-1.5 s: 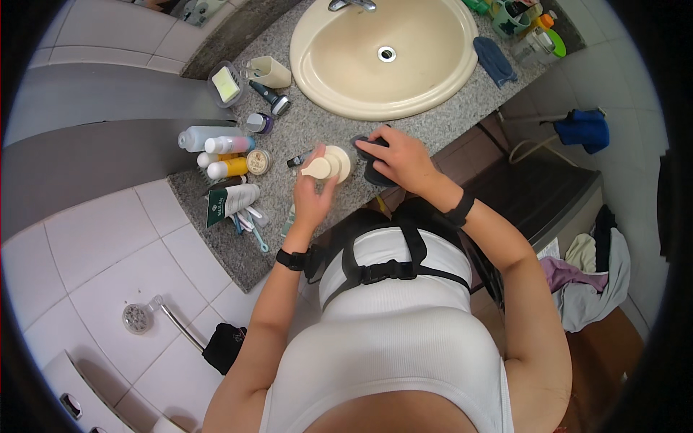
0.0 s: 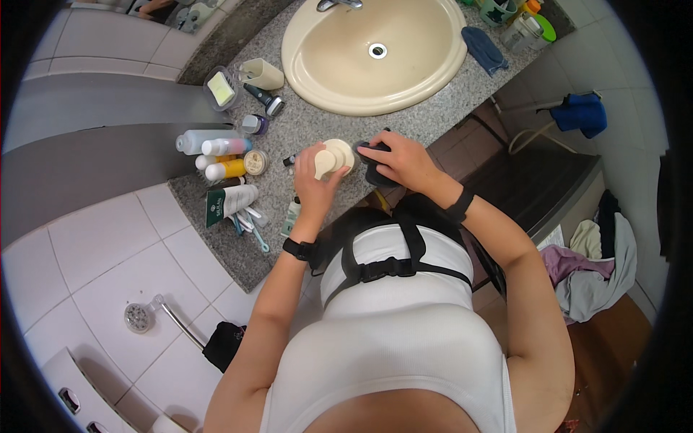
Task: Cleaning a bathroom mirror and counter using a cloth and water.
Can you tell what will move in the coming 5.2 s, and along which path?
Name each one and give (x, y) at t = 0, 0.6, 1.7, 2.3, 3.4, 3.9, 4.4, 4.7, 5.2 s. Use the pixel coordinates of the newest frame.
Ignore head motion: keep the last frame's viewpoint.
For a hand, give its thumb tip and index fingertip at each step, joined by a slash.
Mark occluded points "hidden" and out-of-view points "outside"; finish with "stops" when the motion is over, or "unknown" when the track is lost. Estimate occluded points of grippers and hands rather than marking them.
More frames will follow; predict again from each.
cream pump bottle: (335, 159) (332, 160) (340, 174) (334, 162) (335, 160) (338, 160) (336, 164) (326, 160) (331, 168)
dark grey-blue cloth: (375, 167) (370, 160) (375, 173) (369, 163) (372, 164) (371, 172) (369, 161) (358, 170) (364, 175)
left hand: (345, 168)/(324, 147) (337, 169)/(322, 151) (346, 188)/(338, 162) (346, 174)/(329, 149) (345, 172)/(329, 144) (342, 172)/(335, 147) (344, 171)/(326, 146) (331, 171)/(319, 149) (343, 179)/(324, 155)
right hand: (379, 168)/(361, 154) (377, 157)/(362, 137) (374, 159)/(355, 150) (373, 153)/(356, 137) (377, 150)/(360, 133) (371, 159)/(352, 141) (373, 152)/(357, 134) (355, 156)/(331, 138) (359, 159)/(338, 144)

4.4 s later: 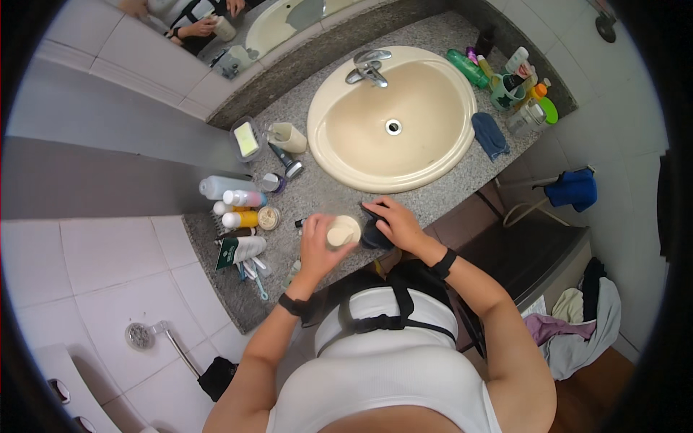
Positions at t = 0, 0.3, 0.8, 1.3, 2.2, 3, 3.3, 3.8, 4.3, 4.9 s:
dark grey-blue cloth: (374, 232) (362, 239) (367, 243) (362, 247) (364, 244) (366, 231) (373, 243) (371, 243) (371, 243) (377, 234)
left hand: (350, 239)/(337, 214) (339, 237)/(331, 216) (347, 245)/(334, 221) (340, 244)/(330, 218) (347, 246)/(329, 214) (342, 251)/(323, 223) (344, 251)/(322, 220) (353, 257)/(328, 223) (352, 254)/(332, 225) (350, 256)/(320, 215)
right hand: (378, 224)/(366, 207) (361, 226)/(342, 207) (364, 228)/(347, 213) (360, 231)/(343, 214) (363, 230)/(346, 215) (368, 224)/(348, 213) (372, 227)/(354, 217) (367, 228)/(349, 218) (366, 228)/(348, 218) (379, 218)/(365, 205)

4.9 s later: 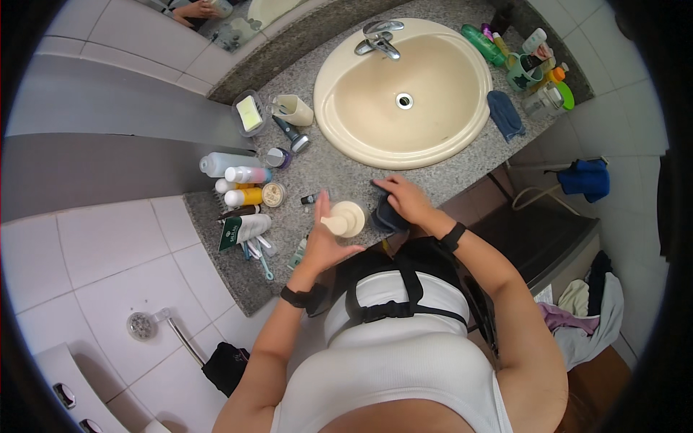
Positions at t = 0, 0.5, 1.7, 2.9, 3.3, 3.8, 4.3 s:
cream pump bottle: (346, 219) (352, 214) (362, 204) (359, 204) (358, 204) (341, 195) (332, 203)
dark grey-blue cloth: (387, 214) (388, 209) (388, 229) (396, 218) (384, 214) (370, 214) (359, 208)
left hand: (358, 237)/(328, 194) (362, 225)/(338, 188) (360, 215)/(360, 189) (360, 216)/(356, 189) (361, 213)/(355, 188) (345, 198)/(328, 183) (334, 211)/(321, 189)
right hand: (390, 198)/(375, 183) (396, 200)/(378, 180) (398, 231)/(373, 227) (400, 234)/(379, 226) (390, 213)/(374, 194) (373, 211)/(362, 189) (362, 201)/(347, 184)

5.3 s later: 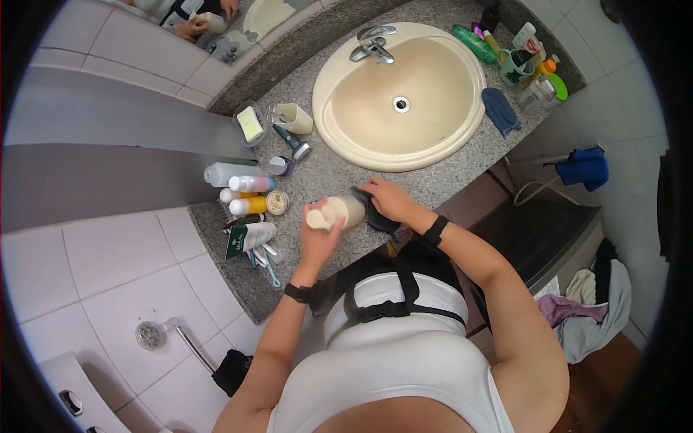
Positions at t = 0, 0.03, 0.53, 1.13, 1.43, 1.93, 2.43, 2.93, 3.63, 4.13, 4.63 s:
cream pump bottle: (339, 212) (338, 210) (347, 204) (345, 204) (341, 203) (344, 202) (341, 201) (338, 198) (343, 197) (337, 192) (342, 199)
dark grey-blue cloth: (377, 215) (376, 213) (376, 214) (378, 222) (376, 205) (376, 222) (363, 215) (380, 213) (377, 221) (362, 213) (393, 219)
left hand: (342, 220)/(326, 201) (341, 217)/(324, 199) (347, 214)/(327, 189) (350, 215)/(334, 190) (347, 213)/(325, 185) (351, 213)/(334, 189) (345, 214)/(334, 186) (345, 209)/(320, 187) (349, 207)/(334, 182) (343, 200)/(328, 178) (349, 210)/(336, 181)
right hand: (375, 198)/(359, 187) (376, 196)/(361, 183) (376, 210)/(357, 188) (374, 202)/(362, 186) (379, 198)/(370, 176) (372, 205)/(366, 193) (367, 210)/(356, 186) (382, 200)/(374, 182) (379, 205)/(370, 189) (360, 211)/(358, 184) (393, 207)/(387, 193)

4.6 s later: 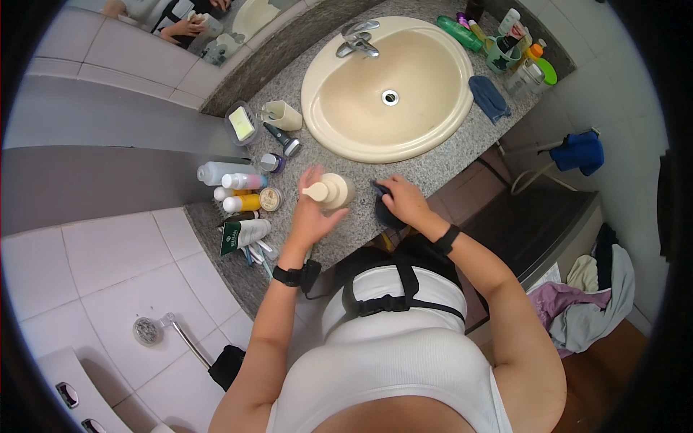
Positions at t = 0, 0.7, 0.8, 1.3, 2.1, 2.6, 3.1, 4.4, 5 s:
dark grey-blue cloth: (386, 210) (362, 192) (352, 193) (348, 174) (363, 200) (359, 195) (357, 205) (362, 193) (370, 203)
right hand: (384, 198)/(378, 185) (364, 193)/(345, 175) (358, 193)/(339, 175) (358, 188)/(338, 173) (364, 197)/(345, 179) (363, 202)/(342, 186) (359, 224)/(341, 215) (364, 185)/(340, 177) (376, 203)/(352, 186)

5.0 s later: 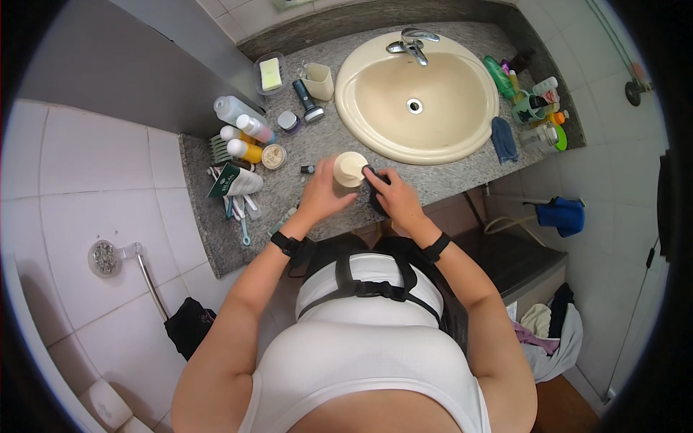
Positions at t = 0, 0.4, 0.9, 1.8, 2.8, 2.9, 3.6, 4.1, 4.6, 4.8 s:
cream pump bottle: (350, 171) (352, 171) (357, 171) (361, 172) (365, 167) (366, 167) (367, 176) (364, 167) (363, 175) (361, 176)
dark grey-blue cloth: (376, 193) (375, 182) (368, 194) (386, 190) (394, 191) (399, 186) (404, 204) (384, 169) (391, 182) (386, 197)
left hand: (353, 192)/(336, 161) (353, 191)/(339, 149) (348, 191)/(338, 162) (363, 188)/(351, 159) (369, 183)/(358, 146) (371, 183)/(358, 145) (360, 199)/(355, 160) (372, 185)/(371, 160) (369, 190)/(365, 157) (369, 193)/(365, 157)
right hand: (380, 195)/(365, 171) (381, 181)/(365, 159) (365, 211)/(348, 192) (388, 204)/(370, 183) (395, 194)/(383, 171) (400, 182)/(391, 157) (409, 197)/(400, 177) (383, 186)/(367, 168) (392, 177)/(383, 155) (385, 192)/(376, 170)

